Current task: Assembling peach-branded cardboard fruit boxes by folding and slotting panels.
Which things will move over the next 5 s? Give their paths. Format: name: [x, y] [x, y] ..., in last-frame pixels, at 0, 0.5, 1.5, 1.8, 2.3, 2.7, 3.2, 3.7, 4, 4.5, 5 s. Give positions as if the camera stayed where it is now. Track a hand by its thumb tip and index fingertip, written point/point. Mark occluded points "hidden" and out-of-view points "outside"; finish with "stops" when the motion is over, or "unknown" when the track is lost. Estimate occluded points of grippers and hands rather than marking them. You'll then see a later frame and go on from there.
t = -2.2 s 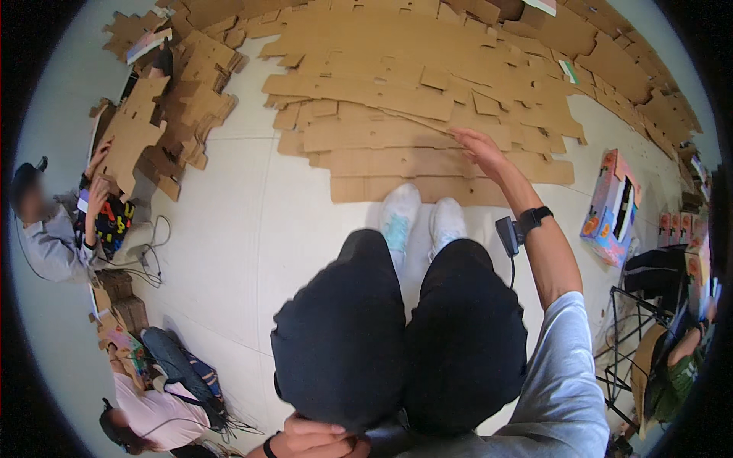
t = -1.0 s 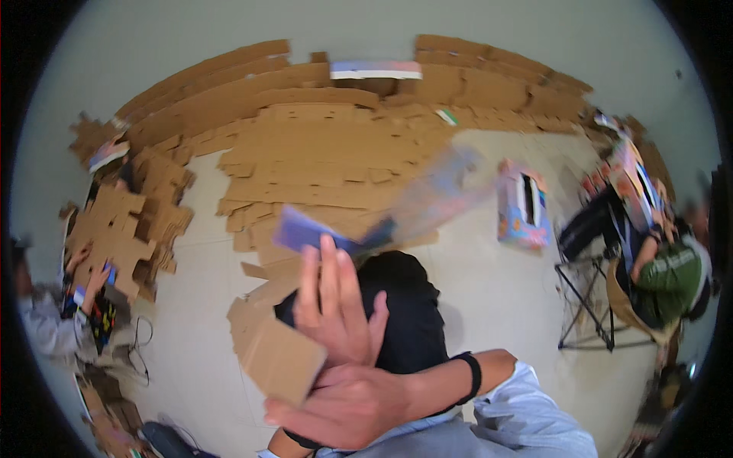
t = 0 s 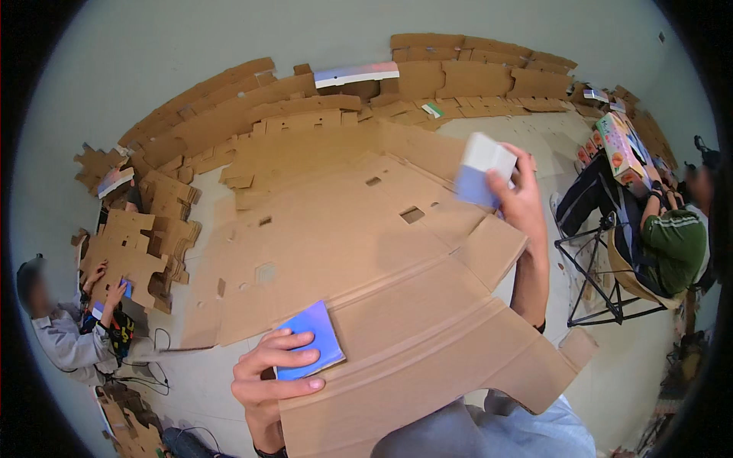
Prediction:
pink and blue peach-print cardboard box: [338, 246] [345, 226] [356, 232] [350, 235] [343, 242] [340, 230] [372, 223] [362, 232] [366, 241] [349, 249] [333, 251]
left hand: [313, 395]/[316, 387] [329, 395]/[331, 384] [248, 369]/[237, 331] [253, 360]/[227, 326] [262, 429]/[221, 393] [237, 392]/[177, 348] [382, 394]/[398, 388] [321, 414]/[344, 396] [276, 362]/[225, 324] [296, 388]/[272, 361] [275, 375]/[227, 332]
right hand: [507, 174]/[507, 150] [528, 228]/[557, 198] [441, 322]/[429, 297] [447, 298]/[481, 204] [445, 295]/[478, 205] [434, 299]/[474, 204] [431, 291]/[467, 208] [436, 288]/[466, 213] [518, 251]/[468, 235] [485, 325]/[493, 266] [460, 275]/[466, 240]

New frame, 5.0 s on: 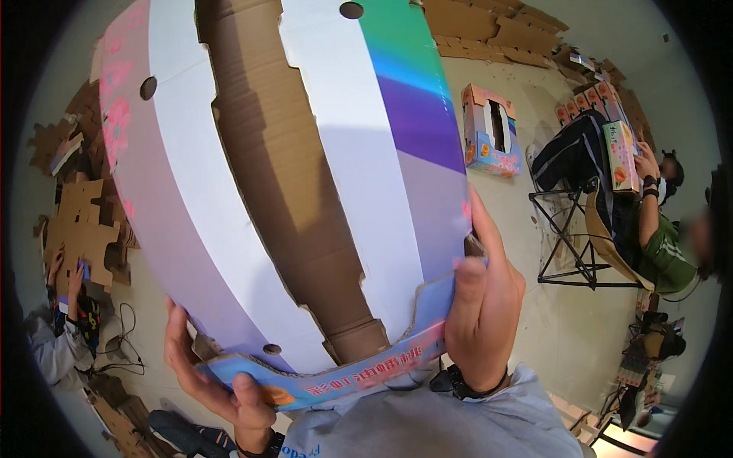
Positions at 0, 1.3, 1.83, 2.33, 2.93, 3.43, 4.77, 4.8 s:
pink and blue peach-print cardboard box: [292, 200] [334, 239] [348, 251] [337, 278] [352, 325] [350, 309] [380, 327] [376, 329]
left hand: [236, 381]/[171, 335] [353, 404]/[341, 400] [360, 424]/[366, 419] [331, 401]/[346, 399] [223, 239]/[206, 213] [108, 241]/[117, 216] [221, 319]/[227, 266] [218, 315]/[232, 267]
right hand: [470, 253]/[468, 200] [407, 373]/[414, 367] [410, 388]/[412, 377] [382, 227]/[408, 189] [485, 159]/[473, 120] [513, 122]/[483, 101] [507, 188]/[490, 205] [503, 188]/[483, 204]

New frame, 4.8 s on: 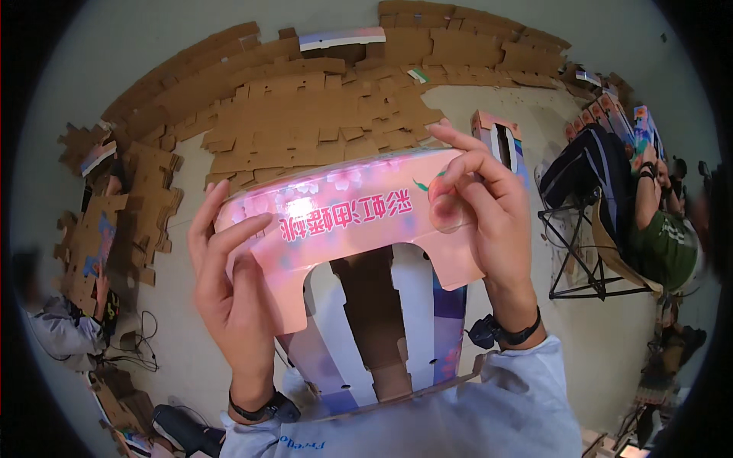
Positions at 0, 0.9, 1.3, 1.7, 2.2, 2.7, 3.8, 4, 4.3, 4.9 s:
pink and blue peach-print cardboard box: [361, 275] [409, 251] [414, 264] [394, 265] [377, 245] [264, 269] [229, 281] [221, 277] [260, 269] [294, 227]
left hand: [247, 263]/[264, 223] [242, 273]/[261, 243] [236, 273]/[258, 239] [237, 272]/[263, 240] [233, 270]/[256, 246] [310, 316]/[291, 276] [351, 323]/[291, 253] [351, 321]/[300, 254] [298, 316]/[265, 276] [283, 319]/[226, 280]
right hand: [459, 176]/[442, 186] [480, 395]/[475, 372] [442, 374]/[459, 349] [453, 386]/[477, 370] [444, 353]/[467, 325] [337, 320]/[308, 302] [328, 321]/[291, 278] [333, 345]/[274, 281] [388, 331]/[356, 274] [455, 251]/[485, 191]

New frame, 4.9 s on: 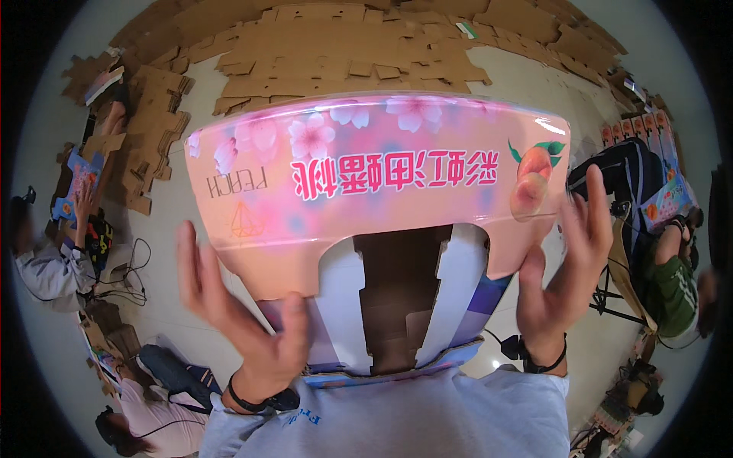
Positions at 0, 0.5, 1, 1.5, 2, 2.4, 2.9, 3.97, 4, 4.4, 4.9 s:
pink and blue peach-print cardboard box: [384, 229] [379, 222] [382, 208] [401, 209] [497, 258] [500, 268] [524, 155] stops
orange and blue peach-print cardboard box: hidden hidden hidden hidden hidden hidden [308, 108] [398, 22] [403, 41] [439, 121] [377, 176]
left hand: [288, 293]/[219, 233] [347, 305]/[371, 268] [362, 349]/[371, 323] [291, 359]/[293, 289] [304, 227]/[323, 198] [305, 233]/[321, 195] [311, 249]/[320, 218] [335, 161]/[344, 122] [349, 163]/[355, 129] [390, 174]/[378, 113] [350, 198]/[335, 161]
right hand: [515, 246]/[574, 190] [428, 282]/[495, 224] [413, 318]/[509, 266] [448, 358]/[474, 299] [513, 292]/[496, 281] [486, 290]/[474, 284] [431, 134]/[428, 138] [422, 20]/[428, 65] [398, 45]/[407, 93] [301, 166]/[301, 196] [333, 264]/[339, 281]

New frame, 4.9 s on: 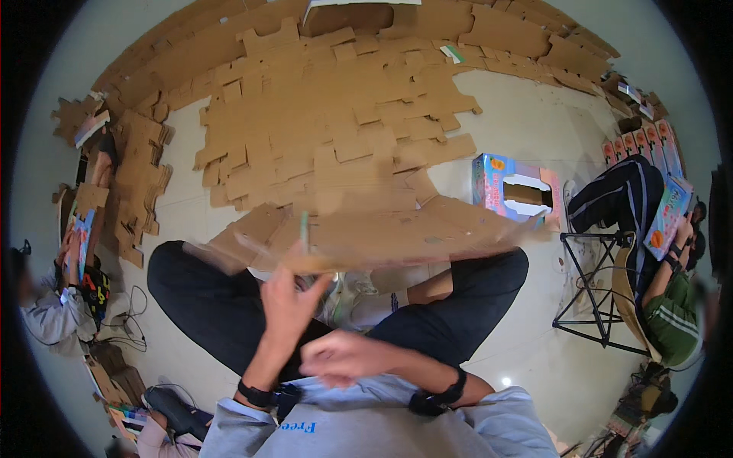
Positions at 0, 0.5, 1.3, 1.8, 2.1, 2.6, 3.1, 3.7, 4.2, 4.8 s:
orange and blue peach-print cardboard box: [361, 235] [365, 254] [357, 258] [355, 263] [371, 285] [356, 284] [349, 286] [368, 272] [362, 276] [362, 259]
left hand: [326, 280]/[306, 243] [320, 321]/[305, 294] [310, 333]/[308, 313] [319, 339]/[321, 312] [331, 361]/[334, 339] [295, 375]/[298, 357] [289, 362]/[248, 333] [333, 342]/[339, 319] [322, 349]/[322, 325] [318, 299]/[299, 281]
right hand: [308, 360]/[316, 371] [425, 308]/[441, 290] [493, 336]/[494, 306] [464, 287]/[471, 263] [435, 328]/[431, 314] [417, 321]/[443, 274] [413, 325]/[427, 277] [408, 306]/[420, 267] [405, 297]/[415, 267] [413, 275]/[420, 263]

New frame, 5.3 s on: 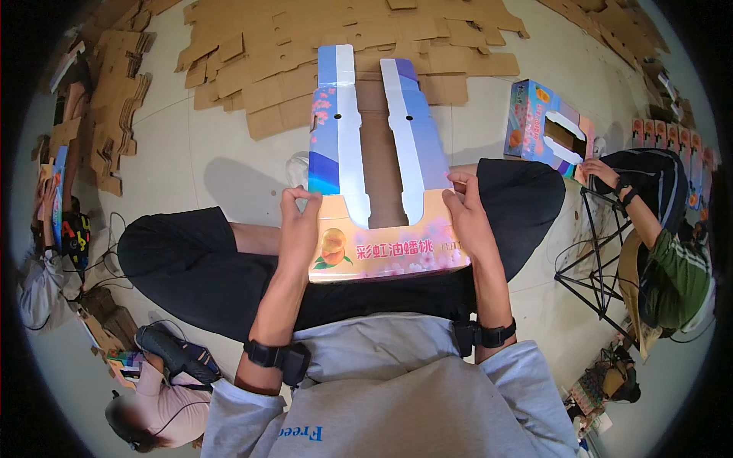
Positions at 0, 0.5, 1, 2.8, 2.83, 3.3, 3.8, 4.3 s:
orange and blue peach-print cardboard box: [380, 169] [383, 149] [397, 101] [398, 131] [396, 131] [422, 146] [400, 116] [414, 123]
left hand: [316, 195]/[306, 190] [316, 209]/[282, 171] [300, 225]/[261, 168] [375, 188]/[344, 176] [379, 183]/[342, 184] [139, 139]/[144, 116] [285, 81]/[281, 43] [244, 108]/[284, 80]
right hand: [452, 188]/[449, 181] [440, 210]/[467, 178] [429, 198]/[450, 161] [445, 160]/[464, 145] [449, 163]/[466, 152] [469, 186]/[469, 187] [587, 136]/[572, 122] [546, 100]/[531, 69]

